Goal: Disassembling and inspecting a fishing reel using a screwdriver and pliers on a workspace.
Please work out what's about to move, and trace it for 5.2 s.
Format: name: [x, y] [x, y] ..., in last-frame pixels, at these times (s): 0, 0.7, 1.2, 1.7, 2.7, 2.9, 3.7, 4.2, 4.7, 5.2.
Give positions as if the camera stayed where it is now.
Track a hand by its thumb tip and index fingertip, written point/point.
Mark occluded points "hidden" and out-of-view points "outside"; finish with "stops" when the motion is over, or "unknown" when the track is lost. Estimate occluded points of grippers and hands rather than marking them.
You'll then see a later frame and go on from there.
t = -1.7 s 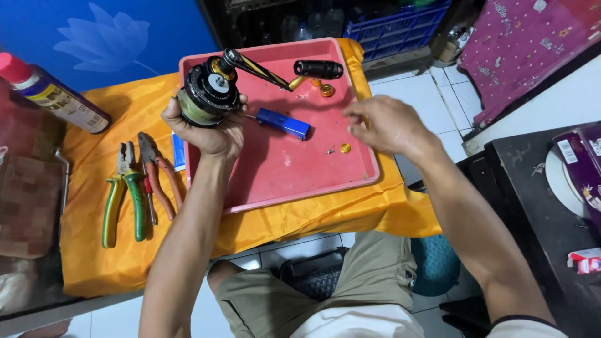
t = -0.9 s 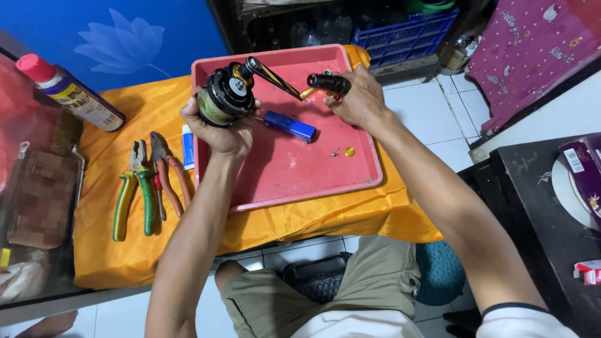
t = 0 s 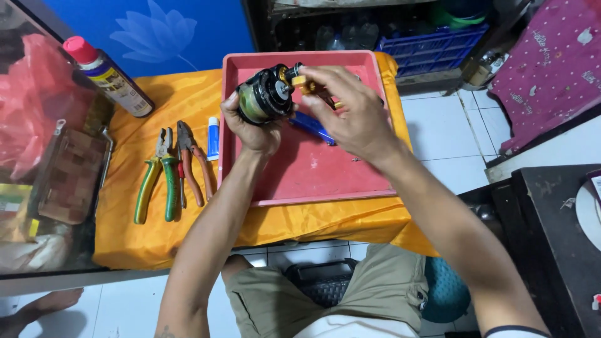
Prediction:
gold drag lever: [302, 84] [285, 95] [278, 100] [275, 95] [284, 83] [289, 85] [283, 82] [275, 90] [269, 115] [271, 114]
left hand: [233, 94]/[269, 77] [230, 91]/[253, 85] [231, 88]/[256, 85] [227, 88]/[258, 82] [231, 91]/[257, 89] [231, 92]/[259, 89] [230, 90]/[257, 85] [230, 92]/[259, 86] [230, 95]/[265, 80] [239, 88]/[275, 80]
right hand: [305, 99]/[301, 70] [297, 99]/[282, 92] [289, 106]/[270, 95] [273, 117]/[272, 94] [297, 98]/[297, 93] [304, 96]/[299, 97] [281, 124]/[284, 121] [269, 145]/[269, 140] [278, 112]/[265, 108] [284, 106]/[270, 86]

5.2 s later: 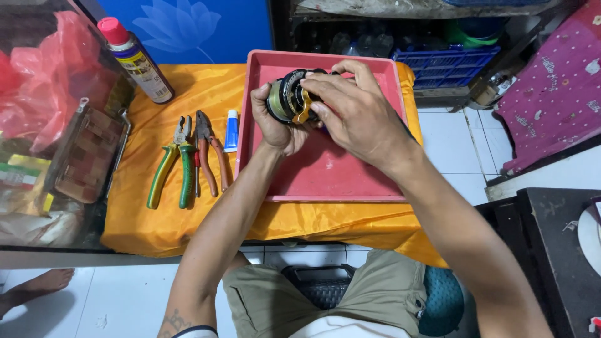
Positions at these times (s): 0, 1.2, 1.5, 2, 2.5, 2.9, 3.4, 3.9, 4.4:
black and gold fishing reel: [292, 97] [307, 85] [311, 85] [310, 89] stops
gold drag lever: [302, 110] [314, 93] [313, 90] [305, 90] [305, 91] [299, 90] [302, 89] [303, 90] [307, 92]
black and silver round knob: [375, 86] [375, 86] [375, 86] [375, 86] [375, 86] [375, 86] [375, 86] [375, 86] [347, 83]
left hand: [268, 83]/[304, 79] [266, 70]/[315, 64] [316, 90]/[304, 84] [299, 85]/[315, 85] [305, 83]/[315, 84] [306, 80]/[281, 82] [307, 82]/[288, 83] [299, 84]/[312, 88] [302, 86]/[307, 88]
right hand: [314, 103]/[304, 83] [314, 107]/[316, 83] [324, 101]/[326, 80] [380, 86]/[380, 72] [393, 102]/[396, 93] [392, 118]/[392, 108] [377, 103]/[377, 89] [369, 89]/[380, 86] [343, 94]/[341, 79]

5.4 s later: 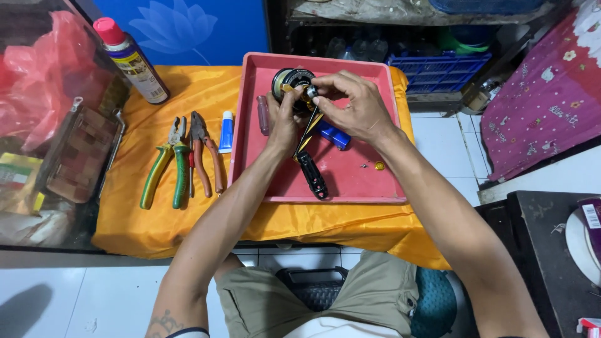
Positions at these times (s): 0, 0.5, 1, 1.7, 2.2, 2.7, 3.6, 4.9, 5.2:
left hand: [304, 83]/[291, 88] [299, 85]/[288, 90] [301, 80]/[286, 83] [300, 86]/[281, 85] [301, 87]/[281, 85] [301, 84]/[281, 84] [296, 80]/[284, 85] [302, 85]/[311, 89] [299, 86]/[308, 89]
right hand: [316, 99]/[311, 81] [309, 103]/[303, 84] [309, 103]/[307, 84] [307, 103]/[308, 83] [310, 106]/[310, 87] [307, 105]/[306, 89] [305, 100]/[305, 82] [331, 75]/[331, 75] [366, 74]/[369, 47]

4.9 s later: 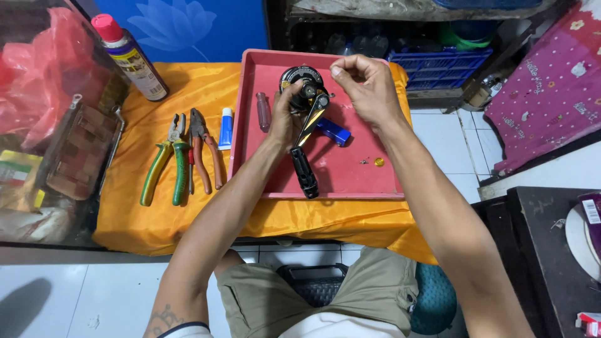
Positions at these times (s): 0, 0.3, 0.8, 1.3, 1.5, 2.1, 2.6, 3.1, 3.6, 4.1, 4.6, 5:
small silver screw: [364, 161] [364, 161] [364, 161] [364, 161] [364, 161] [364, 161] [364, 161] [364, 161] [364, 161] [365, 163] [363, 162] [369, 133]
right hand: [331, 71]/[331, 71] [366, 69]/[369, 42] [314, 92]/[312, 76] [320, 76]/[320, 80] [361, 69]/[358, 41] [319, 89]/[316, 83] [379, 152]/[377, 151] [380, 168]/[381, 165] [382, 166]/[383, 163] [372, 166]/[369, 163] [367, 167]/[368, 162] [372, 138]/[367, 132]

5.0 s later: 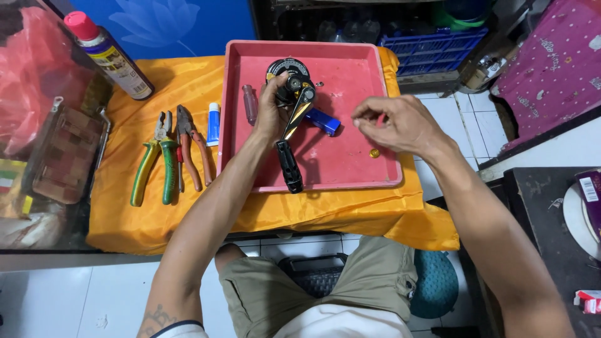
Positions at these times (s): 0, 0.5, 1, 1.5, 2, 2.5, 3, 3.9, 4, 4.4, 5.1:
black and gold fishing reel: [288, 81] [286, 83] [277, 80] [273, 77] [272, 77] [274, 76] [276, 77] [274, 77] [274, 77] [261, 72] [268, 75]
gold drag lever: [270, 77] [272, 79] [264, 77] [264, 77] [264, 76] [267, 76] [268, 77] [267, 78] [267, 78] [253, 74] [266, 77]
black and silver round knob: [295, 84] [295, 87] [288, 82] [285, 82] [287, 81] [289, 81] [290, 83] [288, 83] [289, 82] [277, 75] hidden
small silver screw: [356, 121] [297, 85] [288, 81] [286, 80] [288, 80] [288, 81] [289, 80] [288, 80] hidden hidden hidden
left hand: [292, 68]/[288, 79] [288, 75]/[295, 83] [281, 71]/[287, 78] [283, 65]/[271, 74] [283, 68]/[260, 75] [284, 72]/[263, 75] [285, 73]/[264, 77] [284, 75]/[267, 79] [285, 75]/[267, 77] [264, 70]/[253, 70] [277, 76]/[264, 74]
right hand: [360, 126]/[355, 120] [298, 86]/[298, 83] [287, 82]/[294, 80] [292, 82]/[292, 78] [294, 84]/[290, 77] [291, 83]/[293, 79] [293, 81]/[294, 78] [292, 83]/[294, 80] [290, 83]/[295, 70] [333, 83]/[331, 82] [265, 54]/[258, 46]

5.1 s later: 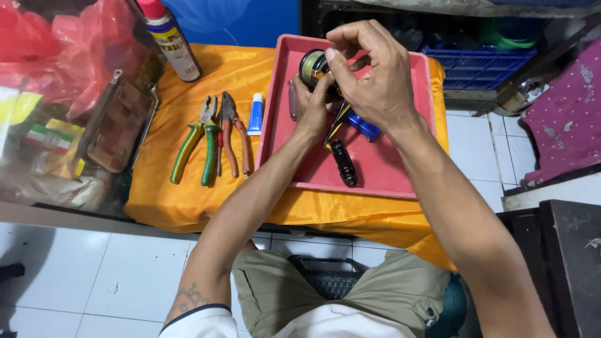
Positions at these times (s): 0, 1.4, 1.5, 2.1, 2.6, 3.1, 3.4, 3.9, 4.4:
black and gold fishing reel: [320, 72] [314, 79] stops
gold drag lever: [318, 74] [300, 78] [299, 78] [303, 77] stops
red-handled screwdriver: [220, 144] hidden hidden [402, 102] [391, 105] [392, 101] [389, 101] [381, 96] [377, 94]
left hand: [332, 74]/[315, 70] [317, 70]/[304, 77] [315, 72]/[302, 77] [323, 69]/[304, 73] [326, 71]/[305, 72] [326, 77]/[302, 79] [328, 76]/[304, 79] [332, 74]/[305, 75] [328, 79]/[302, 79]
right hand: [333, 51]/[328, 43] [214, 133]/[208, 135] [220, 116]/[202, 120] [414, 102]/[402, 93] [424, 118]/[387, 112] [392, 109]/[381, 94] [383, 108]/[381, 98] [381, 105]/[386, 101] [382, 102]/[389, 99]

